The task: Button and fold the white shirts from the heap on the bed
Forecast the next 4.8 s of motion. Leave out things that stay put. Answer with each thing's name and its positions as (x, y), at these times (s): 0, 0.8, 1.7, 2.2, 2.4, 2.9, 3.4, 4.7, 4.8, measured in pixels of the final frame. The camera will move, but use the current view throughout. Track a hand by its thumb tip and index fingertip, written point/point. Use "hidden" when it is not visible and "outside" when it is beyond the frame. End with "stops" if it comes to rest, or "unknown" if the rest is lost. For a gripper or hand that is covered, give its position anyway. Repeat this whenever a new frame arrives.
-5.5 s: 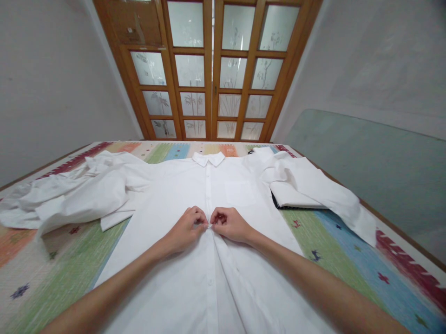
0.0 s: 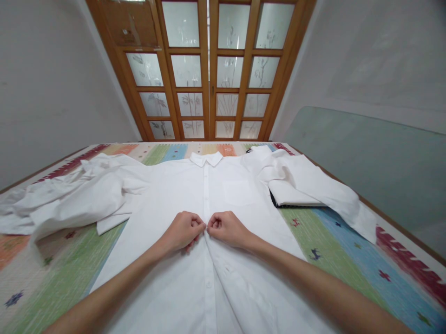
left hand: (207, 227)/(205, 233) (204, 227)/(204, 233) (207, 233)/(206, 234) (206, 235)/(207, 233) (207, 233)/(206, 233) (206, 229)/(204, 234) (206, 229)/(205, 234) (203, 224)/(208, 211) (201, 225)/(207, 211)
right hand: (211, 231)/(207, 231) (211, 232)/(207, 231) (211, 234)/(209, 232) (213, 233)/(209, 231) (212, 233)/(208, 231) (211, 233)/(207, 231) (212, 231)/(207, 232) (208, 236)/(208, 237) (209, 242)/(208, 240)

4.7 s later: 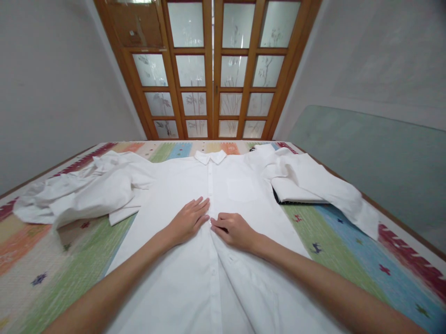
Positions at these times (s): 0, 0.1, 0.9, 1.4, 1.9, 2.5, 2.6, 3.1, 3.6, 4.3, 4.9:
left hand: (207, 217)/(212, 206) (206, 219)/(211, 205) (201, 266)/(207, 234) (208, 269)/(218, 265) (213, 275)/(214, 276) (219, 272)/(210, 270) (218, 271)/(207, 269) (218, 272)/(208, 268) (219, 275)/(206, 268) (217, 277)/(204, 271) (211, 274)/(196, 275)
right hand: (213, 228)/(212, 230) (214, 234)/(212, 232) (205, 294)/(214, 285) (217, 279)/(218, 280) (227, 278)/(219, 276) (224, 276)/(220, 277) (224, 276)/(220, 277) (220, 273)/(218, 279) (223, 284)/(218, 281) (219, 286)/(215, 279) (220, 282)/(216, 278)

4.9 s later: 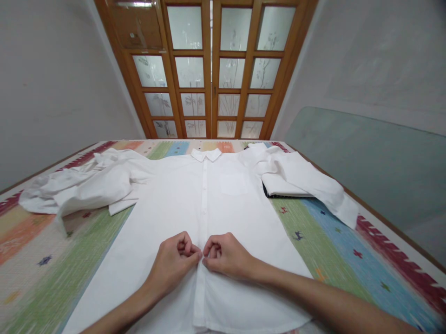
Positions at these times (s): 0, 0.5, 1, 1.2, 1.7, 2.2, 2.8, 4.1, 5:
left hand: (200, 254)/(186, 254) (198, 256)/(181, 255) (199, 256)/(181, 254) (198, 258)/(181, 256) (198, 259)/(183, 256) (197, 258)/(184, 257) (197, 257)/(181, 257) (193, 269)/(205, 237) (198, 244)/(205, 218)
right hand: (208, 263)/(205, 259) (206, 265)/(207, 257) (209, 260)/(205, 259) (208, 260)/(206, 260) (208, 259)/(206, 260) (210, 256)/(207, 259) (208, 260)/(205, 261) (205, 261)/(208, 266) (201, 314)/(187, 313)

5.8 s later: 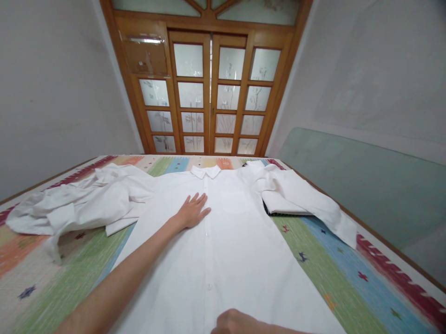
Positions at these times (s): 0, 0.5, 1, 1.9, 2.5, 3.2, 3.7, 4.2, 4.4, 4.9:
left hand: (210, 210)/(207, 198) (204, 207)/(204, 199) (192, 201)/(191, 194) (165, 192)/(161, 186) (141, 192)/(126, 191) (148, 189)/(144, 188) (146, 189)/(124, 180) (171, 196)/(180, 189) (175, 196)/(183, 197) (175, 198)/(178, 195)
right hand: outside (204, 222)/(200, 221) (196, 190)/(196, 185) (185, 185)/(187, 178) (183, 182)/(187, 176) (182, 181)/(186, 178) (181, 181)/(180, 176) (184, 178)/(180, 178) (190, 174)/(185, 174) (169, 188)/(161, 184)

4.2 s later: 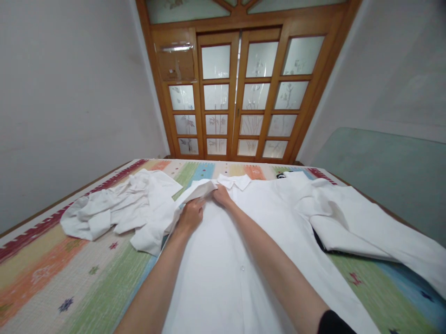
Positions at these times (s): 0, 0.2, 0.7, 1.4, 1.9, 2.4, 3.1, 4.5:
left hand: (198, 208)/(207, 201) (202, 209)/(210, 210) (202, 211)/(205, 207) (191, 205)/(193, 195) (177, 206)/(179, 203) (177, 206)/(180, 201) (180, 211)/(187, 199) (199, 184)/(199, 185)
right hand: (211, 188)/(207, 187) (219, 184)/(212, 184) (197, 201)/(189, 196) (250, 182)/(245, 184) (267, 227)/(276, 222) (279, 220)/(285, 216) (275, 199)/(272, 194) (261, 203)/(260, 194)

